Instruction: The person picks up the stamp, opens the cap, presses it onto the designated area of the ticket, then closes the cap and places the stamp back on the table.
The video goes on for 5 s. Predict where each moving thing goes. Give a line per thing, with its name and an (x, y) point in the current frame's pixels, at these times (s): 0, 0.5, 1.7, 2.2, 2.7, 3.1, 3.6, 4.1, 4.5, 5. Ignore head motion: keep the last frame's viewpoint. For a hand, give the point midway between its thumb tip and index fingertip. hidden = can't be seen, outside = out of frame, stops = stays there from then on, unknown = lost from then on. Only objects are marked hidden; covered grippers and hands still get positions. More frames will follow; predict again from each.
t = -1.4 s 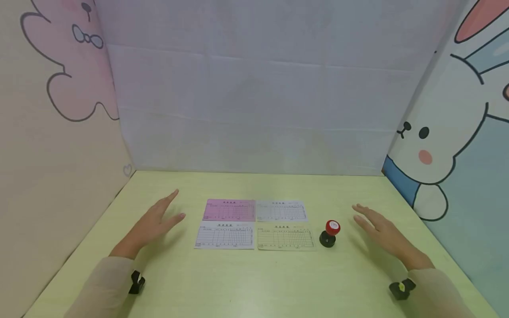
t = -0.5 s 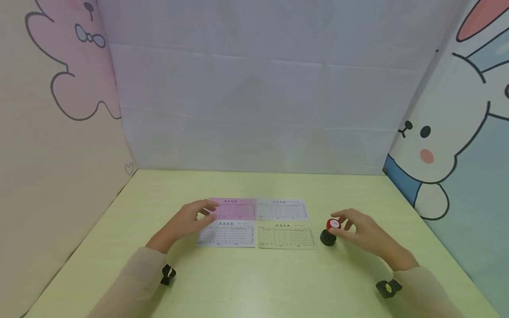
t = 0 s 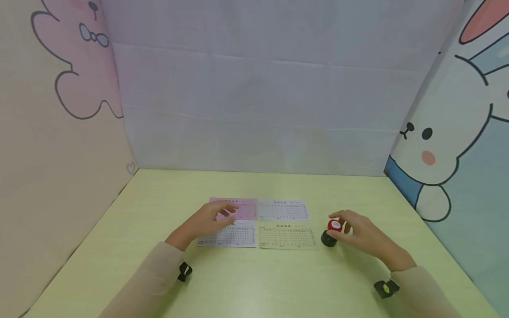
red-handled stamp with black base: (332, 231) (332, 231) (318, 222) (315, 220) (311, 221) (310, 221) (313, 222) (318, 220) (320, 220) (323, 219)
round black stamp cap: (328, 242) (327, 241) (305, 225) (300, 220) (295, 218) (294, 219) (293, 219) stops
left hand: (236, 214) (249, 217) (288, 221) (297, 219) (299, 219) (298, 219) (298, 219) (293, 217) stops
right hand: (328, 227) (328, 226) (326, 221) (321, 219) (315, 219) (315, 219) (320, 220) (324, 218) (326, 217) (329, 216)

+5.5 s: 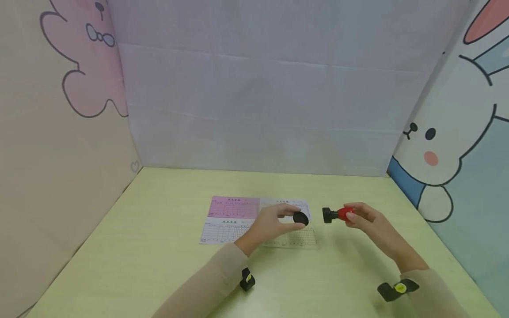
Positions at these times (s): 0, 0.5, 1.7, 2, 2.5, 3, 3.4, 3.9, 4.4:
red-handled stamp with black base: (338, 215) (348, 211) (351, 216) (351, 215) (351, 216) (349, 214) (345, 213) (338, 214) (331, 213)
round black stamp cap: (301, 218) (315, 226) (329, 237) stops
left hand: (302, 219) (316, 226) (331, 239) (331, 239) (331, 238) (328, 234) (325, 231) (317, 225) (302, 217)
right hand: (345, 210) (354, 207) (358, 212) (356, 211) (357, 211) (354, 210) (349, 208) (340, 208) (330, 206)

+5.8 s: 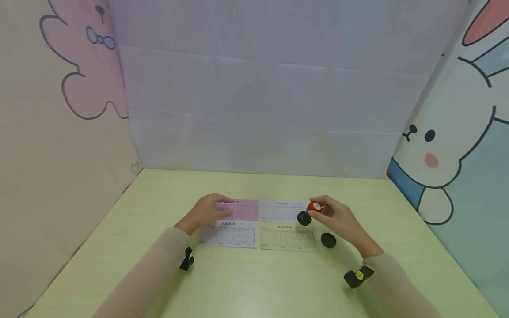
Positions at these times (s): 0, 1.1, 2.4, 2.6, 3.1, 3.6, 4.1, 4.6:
red-handled stamp with black base: (309, 213) (294, 210) (258, 205) (255, 206) (252, 205) (248, 206) stops
left hand: (232, 207) (214, 215) (210, 206) stops
right hand: (309, 208) (293, 205) (253, 198) (250, 199) (247, 197) (244, 197) stops

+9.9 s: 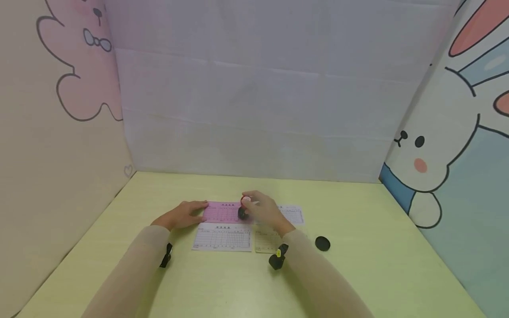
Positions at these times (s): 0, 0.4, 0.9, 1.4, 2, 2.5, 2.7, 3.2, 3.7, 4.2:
red-handled stamp with black base: (244, 208) (248, 202) (260, 202) (269, 201) (282, 202) (292, 206) (296, 208) stops
right hand: (241, 198) (246, 194) (257, 193) (265, 193) (279, 195) (289, 198) (292, 200) stops

